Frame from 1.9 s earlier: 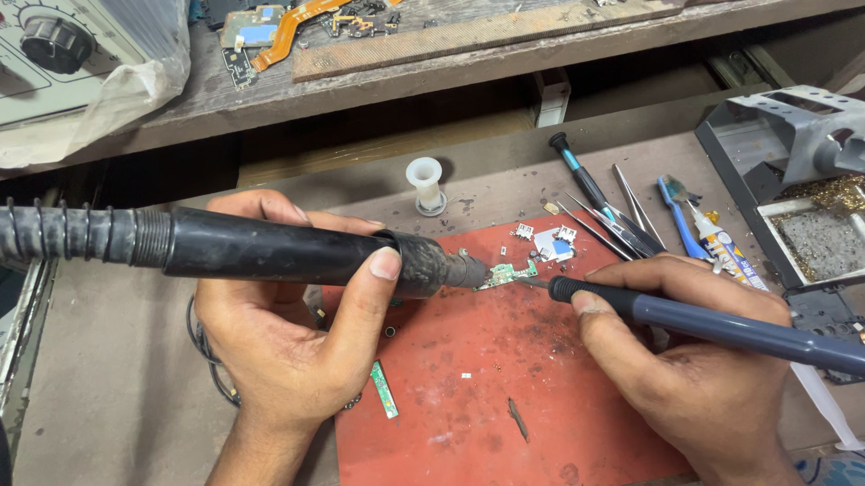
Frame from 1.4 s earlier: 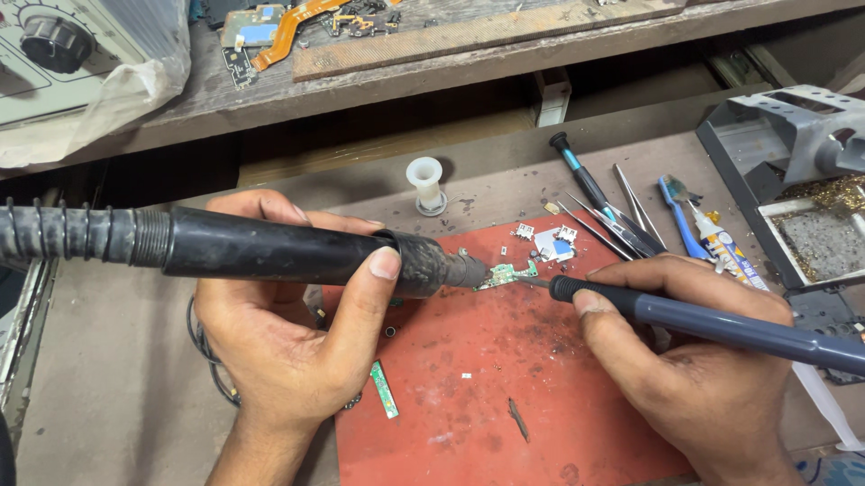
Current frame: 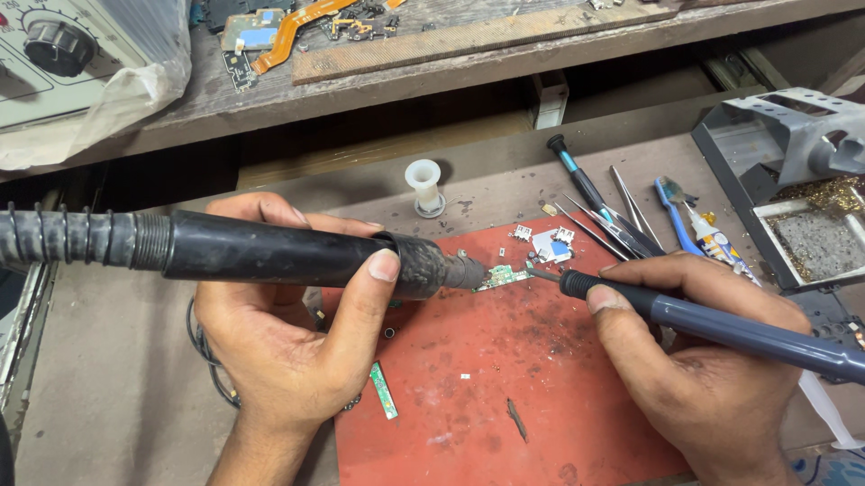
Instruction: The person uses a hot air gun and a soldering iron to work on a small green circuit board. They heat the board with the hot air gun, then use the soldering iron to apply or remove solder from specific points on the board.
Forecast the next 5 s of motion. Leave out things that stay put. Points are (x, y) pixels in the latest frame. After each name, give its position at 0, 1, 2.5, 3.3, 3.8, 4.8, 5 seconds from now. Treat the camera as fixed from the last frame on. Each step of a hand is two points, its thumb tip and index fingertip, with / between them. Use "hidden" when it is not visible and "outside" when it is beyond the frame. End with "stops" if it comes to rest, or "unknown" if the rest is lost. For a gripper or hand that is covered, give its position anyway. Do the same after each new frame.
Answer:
black hot air gun: (301, 255) (170, 267) hidden outside outside stops
blue-grey soldering iron: (703, 321) (705, 302) (608, 281) (616, 286) (628, 287) (673, 279) (697, 270)
left hand: (378, 256)/(301, 224) (292, 233)/(207, 203) outside outside outside outside outside
right hand: (606, 292)/(613, 273) (616, 251)/(629, 229) (544, 260)/(550, 240) (546, 265)/(555, 235) (560, 267)/(572, 236) (597, 260)/(609, 232) (620, 250)/(631, 221)

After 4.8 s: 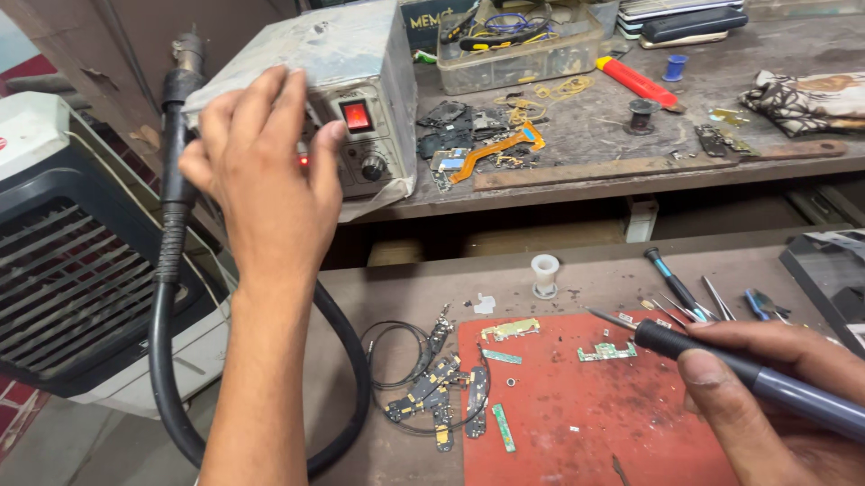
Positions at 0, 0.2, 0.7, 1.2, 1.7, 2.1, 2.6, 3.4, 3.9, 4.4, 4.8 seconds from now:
blue-grey soldering iron: (764, 381) (785, 377) (785, 379) (794, 381) (820, 382) (821, 387) (829, 396) (822, 387) (812, 405) (794, 421) (793, 420)
yellowish circuit board: (511, 329) (511, 329) (511, 329) (511, 329) (511, 329) (511, 329) (542, 349) (594, 381) (599, 383) (590, 383) (572, 396)
thin black wire with bare tip: (488, 378) (488, 378) (488, 378) (488, 378) (488, 378) (480, 363) (529, 328) hidden hidden hidden hidden
left hand: (335, 135)/(298, 87) (343, 137)/(318, 93) (343, 137)/(325, 101) (341, 161)/(320, 105) (462, 291)/(457, 282) (488, 372)/(462, 376) (518, 350)/(503, 345) (594, 344)/(606, 335) (587, 368)/(603, 347) (564, 380)/(572, 369) (526, 409)/(544, 391)
right hand: (694, 358)/(704, 337) (714, 353)/(723, 331) (720, 360)/(722, 336) (733, 360)/(734, 333) (775, 360)/(761, 330) (767, 362)/(759, 336) (773, 374)/(752, 346) (767, 379)/(738, 360) (748, 395)/(734, 370) (731, 402)/(721, 384) (729, 406)/(718, 386)

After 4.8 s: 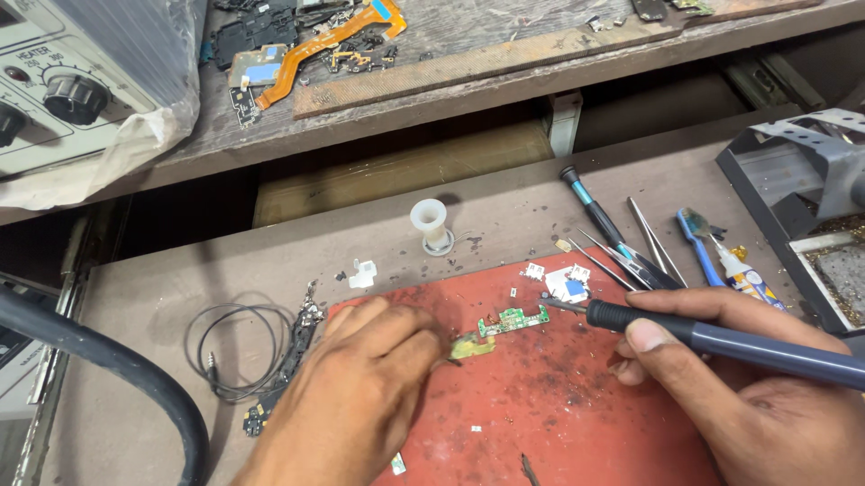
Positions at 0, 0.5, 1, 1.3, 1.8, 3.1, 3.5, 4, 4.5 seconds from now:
blue-grey soldering iron: (714, 339) (714, 337) (711, 340) (713, 340) (712, 337) (716, 338) (713, 340) (686, 369) (683, 354)
thin black wire with bare tip: hidden (465, 297) (471, 324) (460, 334) (436, 357) (434, 333) (444, 312) (515, 346) (536, 343)
left hand: (414, 378)/(433, 353) (466, 313)/(455, 295) (454, 316)/(473, 281) (414, 310)/(419, 270) (443, 370)/(476, 328) (442, 318)/(450, 230) (446, 307)/(453, 213) (462, 358)/(475, 260) (519, 356)/(515, 335)
right hand: (646, 331)/(636, 307) (647, 328)/(639, 303) (648, 330)/(637, 305) (648, 328)/(637, 303) (645, 327)/(635, 303) (643, 337)/(640, 306) (638, 337)/(636, 309) (564, 382)/(572, 315) (567, 352)/(578, 298)

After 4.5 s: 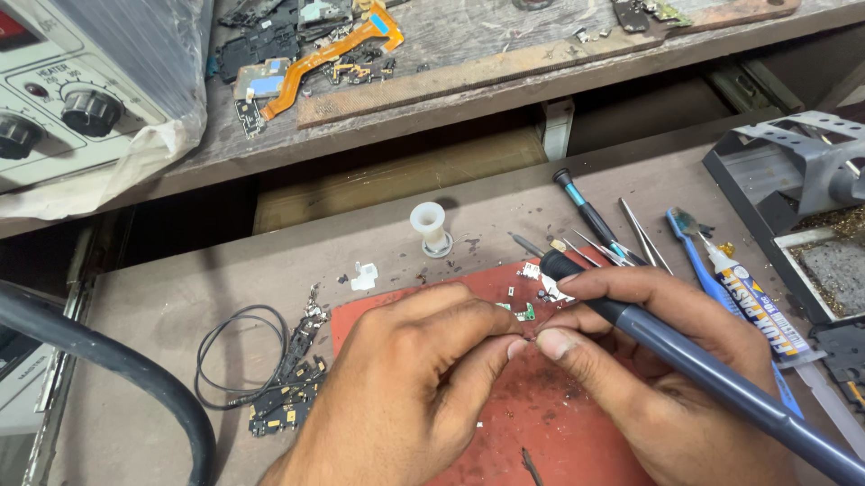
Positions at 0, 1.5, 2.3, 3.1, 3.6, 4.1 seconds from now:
blue-grey soldering iron: (669, 348) (686, 377) (671, 383) stops
thin black wire with bare tip: (527, 339) (477, 324) stops
left hand: (510, 351)/(507, 331) (474, 337)/(461, 332) stops
right hand: (558, 349)/(568, 296) (622, 373)/(631, 349) (602, 382)/(603, 346) (600, 376)/(603, 340) (603, 377)/(603, 341) (603, 384)/(602, 341)

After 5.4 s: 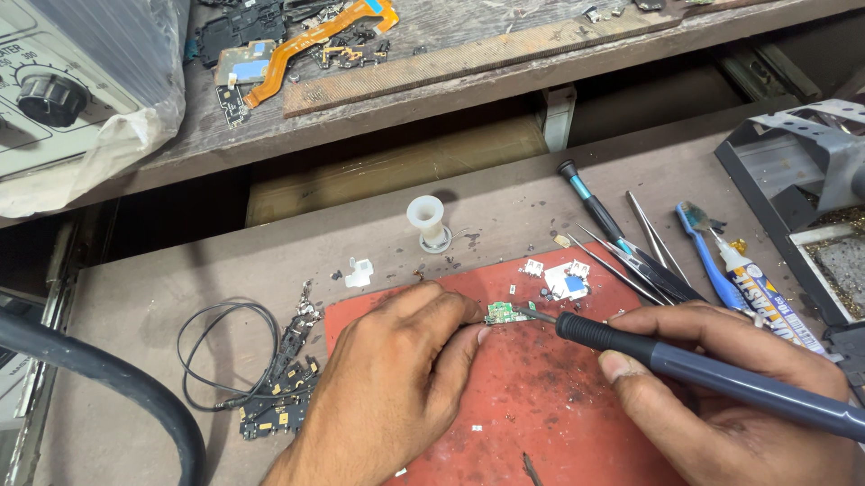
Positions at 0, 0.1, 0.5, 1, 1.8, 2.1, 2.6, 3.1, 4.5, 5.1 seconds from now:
right hand: (618, 368)/(619, 335) (617, 367)/(620, 333) (615, 369)/(616, 335) (613, 376)/(615, 332) (619, 367)/(624, 335) (620, 368)/(629, 335) (616, 374)/(627, 334) (620, 374)/(625, 339) (624, 373)/(637, 338) (618, 372)/(628, 332)

